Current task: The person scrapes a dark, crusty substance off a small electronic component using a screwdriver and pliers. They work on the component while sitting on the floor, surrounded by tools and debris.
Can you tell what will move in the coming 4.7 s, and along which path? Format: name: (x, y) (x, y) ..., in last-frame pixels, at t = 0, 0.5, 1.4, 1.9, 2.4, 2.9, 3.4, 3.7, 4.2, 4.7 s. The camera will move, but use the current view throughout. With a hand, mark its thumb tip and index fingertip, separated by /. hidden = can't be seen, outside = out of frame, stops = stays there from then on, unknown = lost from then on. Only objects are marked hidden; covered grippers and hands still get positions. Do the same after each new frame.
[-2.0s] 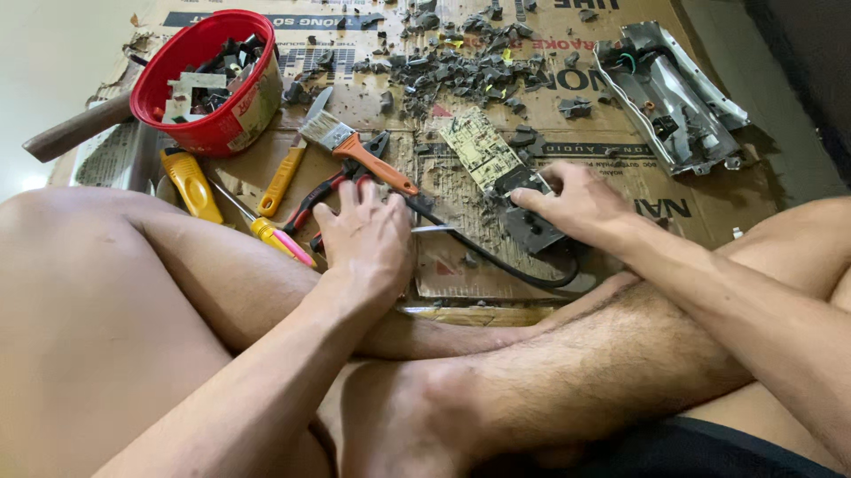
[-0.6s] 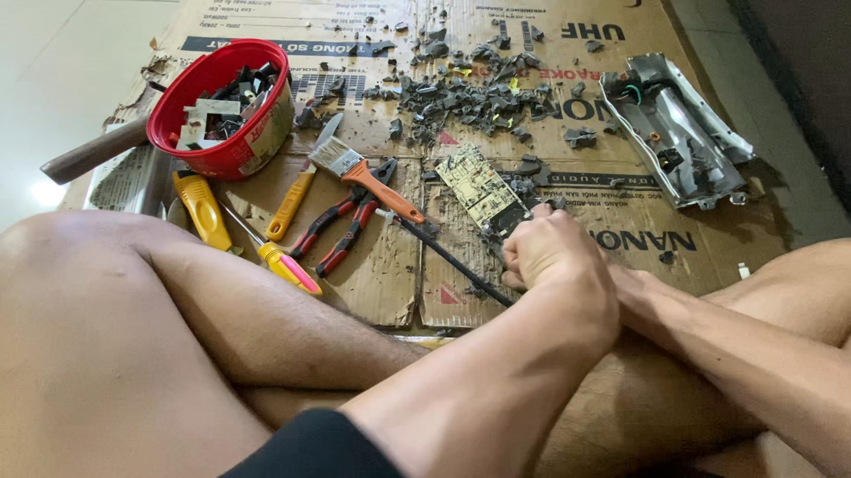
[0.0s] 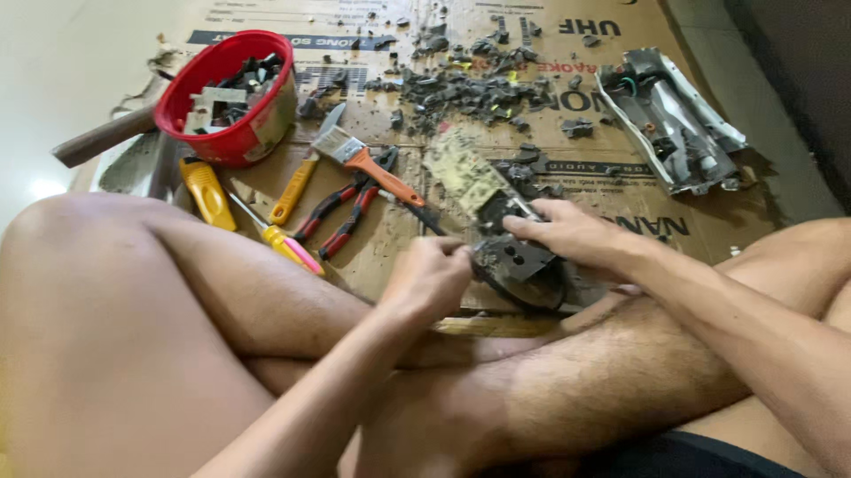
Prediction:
circuit board with dark crust and black cable: (495, 208) (487, 215) (497, 206) (492, 212) (507, 211) (504, 211) (492, 183) (495, 206) (496, 212) (485, 233)
small screwdriver with amber handle: (473, 248) (469, 250) hidden hidden hidden hidden hidden hidden (465, 234) (446, 229)
left hand: (472, 254)/(482, 269) (456, 263)/(460, 277) (530, 256)/(530, 262) (473, 256)/(473, 265) (547, 262)/(531, 253) (486, 242)/(475, 246) (504, 220)/(492, 237) (549, 252)/(532, 261) (455, 258)/(454, 258) (493, 241)/(464, 251)
right hand: (485, 230)/(508, 246) (497, 213)/(518, 238) (512, 204)/(527, 228) (502, 201)/(523, 230) (507, 211)/(526, 246) (495, 211)/(520, 235) (499, 219)/(521, 255) (507, 219)/(525, 252) (496, 200)/(511, 218) (482, 203)/(507, 242)

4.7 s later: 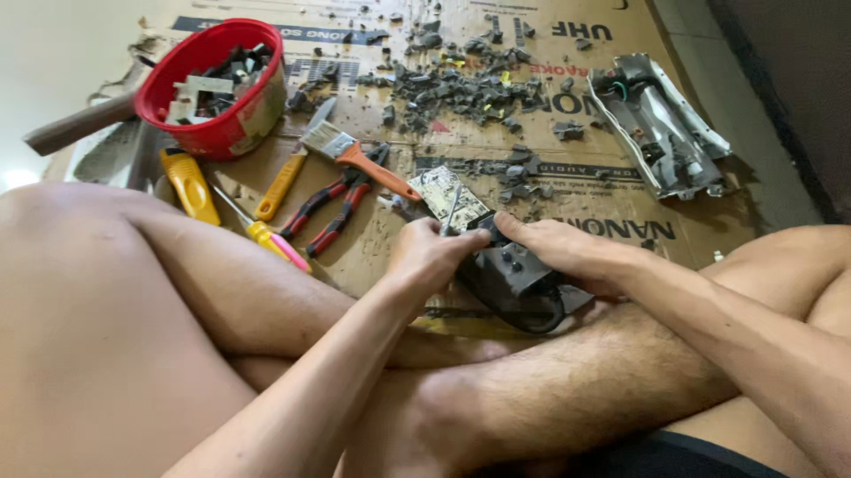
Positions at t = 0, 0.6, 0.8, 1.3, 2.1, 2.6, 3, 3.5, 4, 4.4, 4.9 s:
circuit board with dark crust and black cable: (484, 232) (484, 224) (502, 203) (497, 201) (498, 204) (500, 197) (502, 203) (501, 202) (498, 199) (497, 192) (499, 206)
small screwdriver with amber handle: (444, 227) (450, 228) (452, 222) (474, 230) hidden hidden (473, 220) hidden hidden hidden (475, 223)
left hand: (491, 241)/(461, 250) (477, 248)/(458, 228) (456, 236)/(462, 251) (465, 237)/(477, 237) (460, 235)/(464, 235) (474, 205)/(467, 215) (470, 237)/(477, 246) (476, 231)/(483, 249) (471, 227)/(472, 246) (486, 215)/(481, 230) (465, 260)/(468, 255)
right hand: (483, 202)/(505, 243) (486, 208)/(502, 251) (510, 200)/(538, 231) (497, 224)/(523, 219) (496, 223)/(520, 217) (501, 213)/(523, 215) (502, 217)/(528, 227) (491, 221)/(522, 218) (493, 216)/(527, 219) (506, 229)/(522, 226) (505, 202)/(532, 223)

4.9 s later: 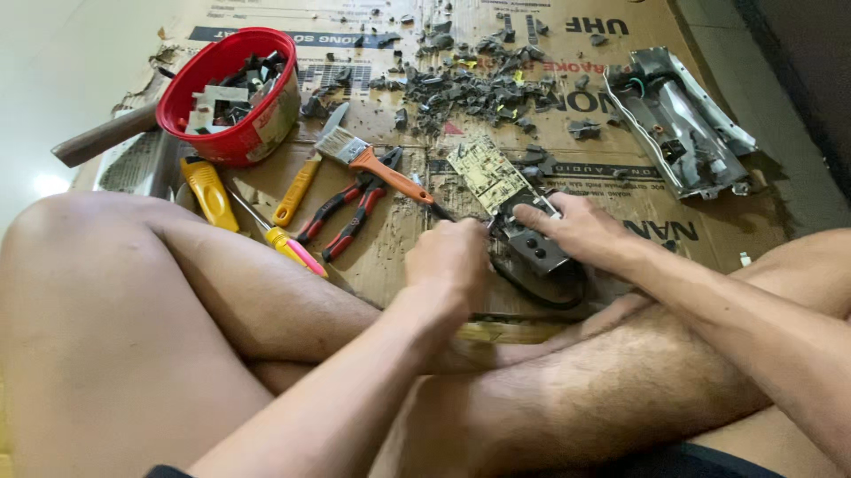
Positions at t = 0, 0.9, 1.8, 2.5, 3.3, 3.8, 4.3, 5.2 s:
circuit board with dark crust and black cable: (512, 206) (508, 218) (510, 211) (531, 185) (505, 217) (523, 201) (510, 215) (521, 211)
small screwdriver with amber handle: (488, 224) (483, 237) hidden hidden hidden (460, 249) (461, 260) (461, 260)
red and black pliers: (355, 197) (355, 197) (355, 197) (355, 197) (355, 197) (355, 197) (348, 193) (381, 170)
paintbrush with orange handle: (366, 161) (366, 161) (366, 161) (366, 161) (366, 161) (366, 161) (401, 159) (301, 148)
left hand: (478, 262)/(481, 256) (478, 261)/(485, 248) (504, 220)/(501, 235) (480, 205)/(476, 198) (475, 223)/(489, 214) (445, 225)/(446, 216) (383, 217)/(378, 195) (361, 186)/(353, 176)
right hand: (518, 203)/(546, 222) (503, 198)/(525, 231) (515, 200)/(539, 232) (537, 174)/(542, 202) (515, 196)/(519, 221) (538, 176)/(547, 203) (511, 192)/(546, 225) (504, 186)/(535, 224)

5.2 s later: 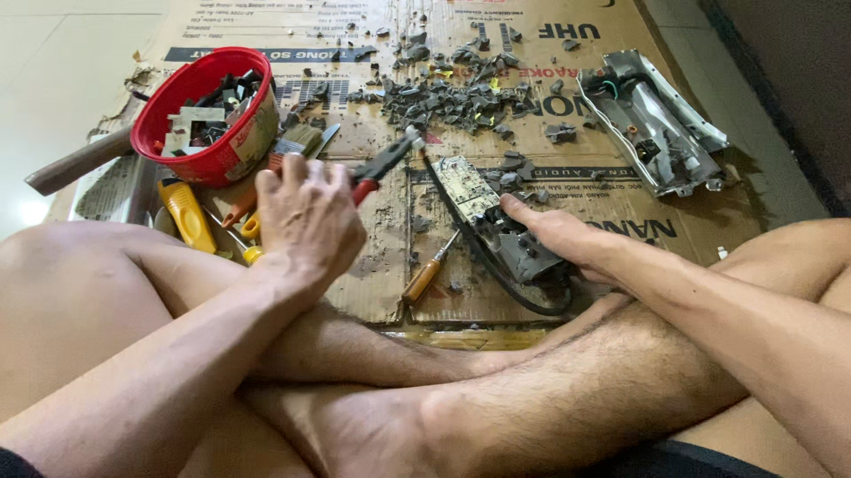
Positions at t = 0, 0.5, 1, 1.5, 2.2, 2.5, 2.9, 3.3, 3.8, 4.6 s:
circuit board with dark crust and black cable: (492, 223) (490, 222) (492, 223) (492, 223) (487, 207) (490, 214) (490, 214) (490, 214) (490, 214) (493, 226)
red and black pliers: (359, 187) (390, 218) (420, 242) (425, 247) (408, 238) (424, 257) (378, 221) (352, 228) stops
left hand: (339, 204)/(332, 194) (379, 228)/(371, 215) (408, 241)/(395, 226) (425, 254)/(399, 240) (411, 269)/(406, 280) (414, 286)/(414, 284) (393, 245)/(366, 246) (477, 246)/(477, 241) (199, 75)/(241, 114) (446, 250)/(438, 261)
right hand: (479, 198)/(514, 233) (494, 197)/(520, 230) (494, 200)/(523, 236) (486, 198)/(517, 242) (494, 198)/(519, 211) (487, 232)/(481, 223) (503, 211)/(497, 205) (488, 236)/(486, 226) (502, 206)/(533, 198) (476, 268)/(529, 216)

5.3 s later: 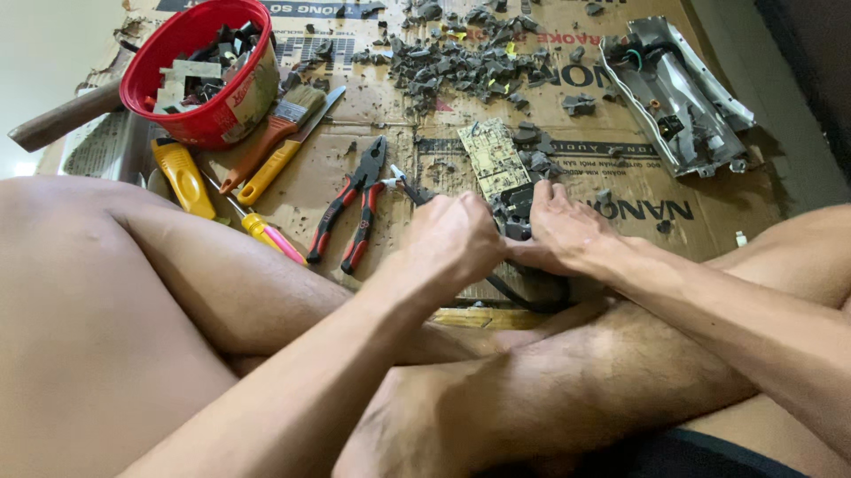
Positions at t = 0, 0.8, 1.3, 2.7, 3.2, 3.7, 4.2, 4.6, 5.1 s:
left hand: (483, 227)/(483, 246) (490, 199)/(487, 224) (478, 227)/(492, 235) (484, 198)/(476, 220) (472, 235)/(485, 231) (477, 238)/(490, 227) (488, 263)/(485, 247) (472, 229)/(481, 238) (473, 207)/(482, 226)
right hand: (494, 240)/(537, 202) (509, 235)/(540, 203) (493, 238)/(545, 201) (502, 247)/(539, 209) (497, 245)/(540, 200) (491, 245)/(539, 198) (503, 255)/(540, 206) (497, 246)/(542, 198) (499, 244)/(538, 200)

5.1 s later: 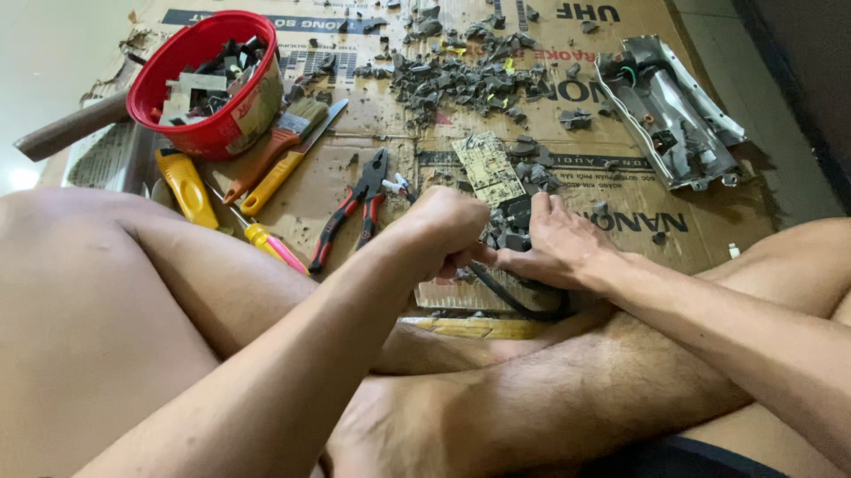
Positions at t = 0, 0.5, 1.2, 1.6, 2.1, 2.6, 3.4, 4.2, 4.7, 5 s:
left hand: (473, 220)/(481, 238) (466, 211)/(472, 220) (455, 229)/(449, 239) (474, 245)/(467, 253) (469, 223)/(466, 235) (455, 250)/(469, 255) (461, 246)/(470, 252) (477, 247)/(481, 260) (521, 253)/(505, 262) (494, 273)/(497, 275)
right hand: (498, 255)/(536, 213) (496, 253)/(531, 220) (499, 261)/(535, 219) (493, 258)/(532, 219) (497, 260)/(533, 216) (510, 244)/(523, 187) (508, 237)/(519, 189) (516, 241)/(517, 189) (518, 236)/(523, 188) (514, 250)/(522, 191)

